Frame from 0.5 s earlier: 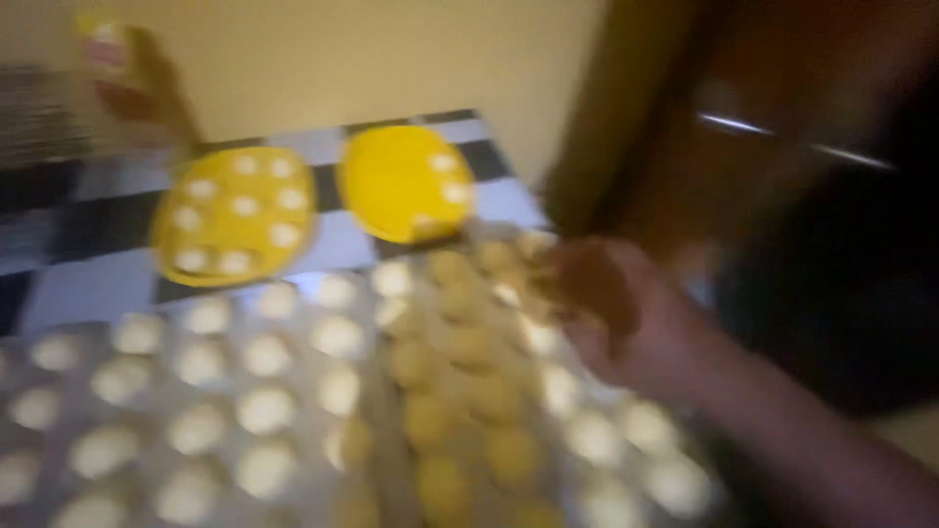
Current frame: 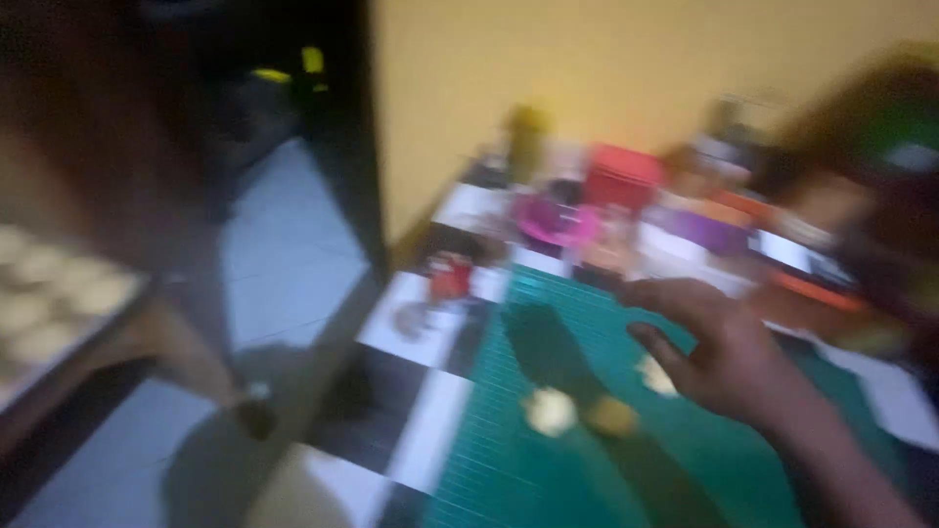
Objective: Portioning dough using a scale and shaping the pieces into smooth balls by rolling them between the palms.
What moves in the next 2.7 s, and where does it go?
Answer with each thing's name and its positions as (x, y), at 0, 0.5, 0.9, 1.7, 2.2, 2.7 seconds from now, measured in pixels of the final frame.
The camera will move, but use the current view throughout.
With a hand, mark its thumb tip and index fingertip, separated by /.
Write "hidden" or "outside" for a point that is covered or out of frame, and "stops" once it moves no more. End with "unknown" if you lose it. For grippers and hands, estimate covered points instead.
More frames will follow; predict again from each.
pale yellow dough piece: (659, 375) (659, 375) (666, 384) (762, 460) (782, 464) (781, 471)
right hand: (634, 337)/(625, 303) (869, 508)/(864, 467) (845, 516)/(831, 471) (859, 521)/(852, 463) (855, 514)/(841, 465) (865, 518)/(841, 477)

